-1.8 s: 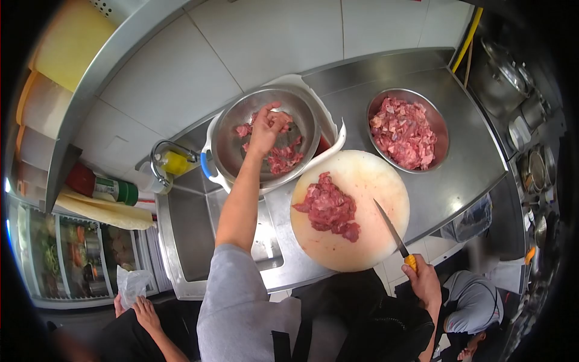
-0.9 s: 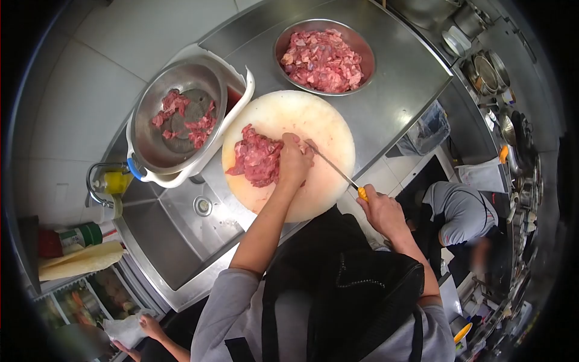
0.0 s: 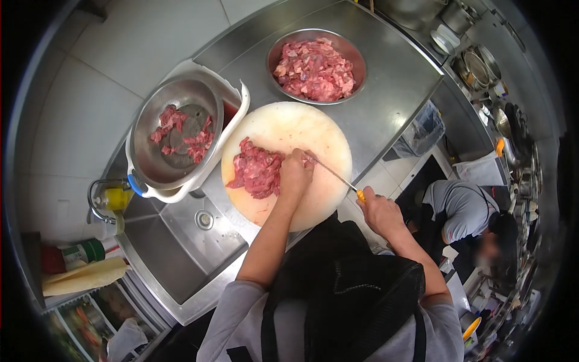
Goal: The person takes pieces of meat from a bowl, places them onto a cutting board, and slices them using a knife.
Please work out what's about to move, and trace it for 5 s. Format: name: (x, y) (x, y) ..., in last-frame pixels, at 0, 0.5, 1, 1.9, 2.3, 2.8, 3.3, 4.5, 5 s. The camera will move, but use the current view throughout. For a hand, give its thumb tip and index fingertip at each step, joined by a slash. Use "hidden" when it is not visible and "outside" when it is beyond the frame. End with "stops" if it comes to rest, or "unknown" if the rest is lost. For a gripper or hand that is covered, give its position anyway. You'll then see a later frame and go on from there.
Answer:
yellow-handled knife: (346, 183) (377, 163) (360, 173) (340, 166) (352, 171) (369, 175) (373, 176) (359, 189) (351, 192)
small fatty meat piece: (308, 158) (306, 124) hidden hidden hidden hidden hidden hidden hidden
raw meat strip: hidden hidden (168, 118) (188, 111) (206, 102) (309, 156) (309, 155) (315, 165) (310, 166)
left hand: (310, 162)/(306, 161) (309, 119)/(307, 119) (166, 129)/(166, 126) (191, 115)/(191, 115) (196, 97)/(210, 89) (298, 148)/(295, 142) (309, 156)/(307, 151) (310, 169)/(306, 170) (310, 169)/(305, 170)
right hand: (359, 202)/(370, 198) (383, 187)/(390, 183) (371, 197)/(376, 194) (355, 191)/(360, 182) (364, 197)/(369, 187) (377, 198)/(382, 192) (381, 200)/(387, 195) (373, 211)/(381, 204) (367, 213)/(375, 205)

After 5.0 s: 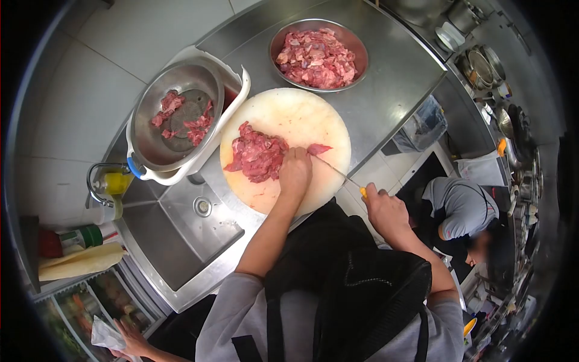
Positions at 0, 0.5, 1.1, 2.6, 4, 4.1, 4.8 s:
yellow-handled knife: (348, 178) (356, 174) (355, 175) (359, 163) (358, 162) (353, 159) (346, 157)
right hand: (364, 200)/(373, 193) (373, 192)/(381, 186) (369, 195)/(379, 190) (373, 178)/(383, 173) (375, 179)/(385, 174) (369, 174)/(377, 168) (363, 173)/(372, 168)

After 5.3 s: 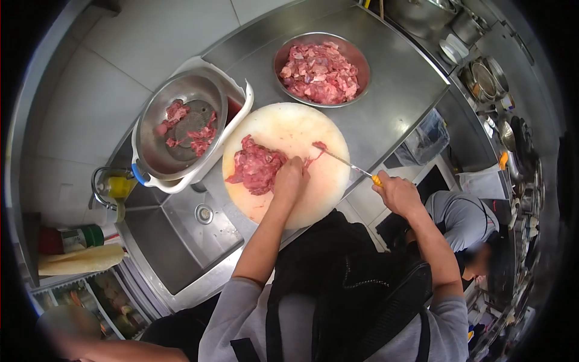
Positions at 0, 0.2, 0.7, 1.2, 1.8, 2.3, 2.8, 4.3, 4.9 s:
yellow-handled knife: (360, 170) (359, 170) (350, 186) (375, 178) (350, 180) (340, 179) (347, 183) (351, 180) (353, 179)
raw meat strip: (307, 164) (302, 176) (319, 64) hidden hidden hidden hidden hidden hidden
lean meat trimming: (319, 145) (319, 145) (319, 145) (277, 163) hidden hidden hidden hidden hidden
left hand: (302, 168)/(299, 169) (305, 174)/(301, 174) (330, 71)/(324, 68) (288, 179)/(290, 172) (177, 144)/(174, 137) (172, 128)/(170, 128) (178, 140)/(168, 127) (170, 137)/(169, 127) (182, 119)/(184, 111)
right hand: (375, 188)/(383, 182) (375, 188)/(384, 182) (366, 205)/(373, 196) (389, 200)/(392, 190) (364, 205)/(370, 195) (354, 202)/(360, 191) (360, 206)/(367, 196) (363, 203)/(369, 191) (364, 201)/(370, 189)

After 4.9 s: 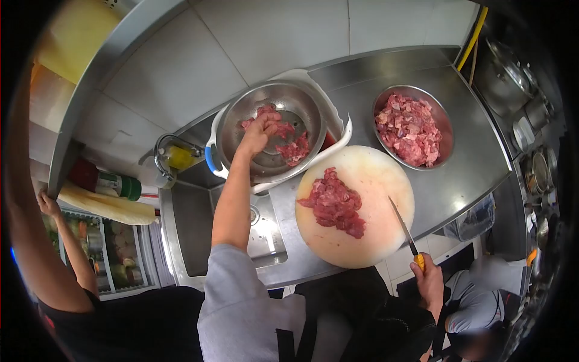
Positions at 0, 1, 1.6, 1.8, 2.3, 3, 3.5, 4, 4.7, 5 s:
yellow-handled knife: (411, 242) (425, 243) (429, 245) (433, 248) (431, 244) (425, 244) (417, 247) (418, 244) (407, 238) (414, 252)
red meat chunk: (281, 129) (385, 216) (384, 209) (378, 207) (386, 210) stops
left hand: (276, 127)/(279, 119) (367, 187)/(367, 178) (385, 215)/(380, 209) (380, 206)/(376, 205) (381, 198)/(386, 206) (389, 217)/(387, 212) (388, 217)/(390, 212) stops
right hand: (413, 265)/(420, 255) (425, 267)/(431, 260) (430, 268)/(436, 262) (433, 272)/(439, 266) (432, 268)/(438, 262) (428, 266)/(434, 259) (423, 267)/(429, 259) (424, 266)/(431, 260) (414, 258)/(420, 254) (422, 273)/(428, 271)

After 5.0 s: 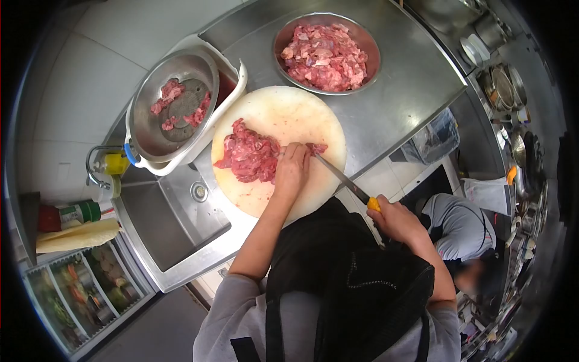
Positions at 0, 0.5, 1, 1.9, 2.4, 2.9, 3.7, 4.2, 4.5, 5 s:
yellow-handled knife: (355, 188) (352, 186) (355, 184) (380, 184) (379, 175) (365, 182) (367, 183) (367, 181) (363, 179) (360, 186)
red meat chunk: (311, 148) (308, 151) (303, 153) (318, 140) (314, 149) (311, 166) (311, 161) (301, 172) (285, 169) (302, 174)
left hand: (307, 154)/(307, 150) (306, 158)/(304, 150) (300, 155)/(299, 151) (321, 142)/(320, 134) (304, 134)/(317, 136) (311, 161)/(293, 164) (311, 168)/(308, 156) (300, 161)/(308, 165) (289, 163)/(288, 162) (311, 169)/(311, 164)
right hand: (370, 212)/(380, 207) (367, 210)/(377, 201) (372, 207)/(382, 202) (390, 210)/(398, 202) (389, 201)/(396, 195) (376, 208)/(384, 198) (377, 207)/(386, 198) (379, 206)/(387, 198) (375, 204)/(383, 196) (372, 211)/(381, 201)

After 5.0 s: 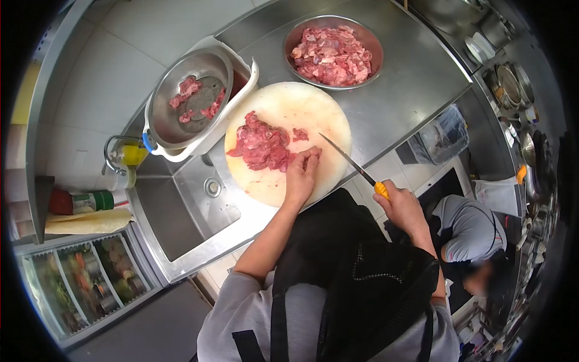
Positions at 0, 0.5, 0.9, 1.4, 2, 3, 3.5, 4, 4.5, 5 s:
yellow-handled knife: (364, 173) (357, 184) (356, 182) (366, 174) (351, 168) (372, 193) (401, 181) (385, 166) (352, 156) (345, 158)
red meat chunk: (308, 160) (307, 159) (306, 159) (307, 160) (305, 157) (308, 140) hidden hidden hidden hidden
pink meat chunk: hidden hidden hidden hidden (220, 96) (220, 96) (220, 96) (214, 78) (208, 86) (178, 81)
left hand: (317, 156)/(317, 152) (311, 159)/(303, 160) (310, 160)/(301, 160) (309, 162)/(301, 162) (309, 162)/(302, 161) (314, 144)/(313, 128) (338, 100)/(336, 96) (217, 78)/(218, 71) (207, 86)/(211, 81) (181, 84)/(177, 74)
right hand: (376, 197)/(385, 188) (372, 206)/(380, 199) (378, 202)/(385, 194) (392, 193)/(390, 183) (371, 186)/(380, 180) (384, 212)/(390, 213) (408, 204)/(414, 206) (394, 189)/(401, 191) (362, 183)/(371, 183) (356, 187)/(365, 187)

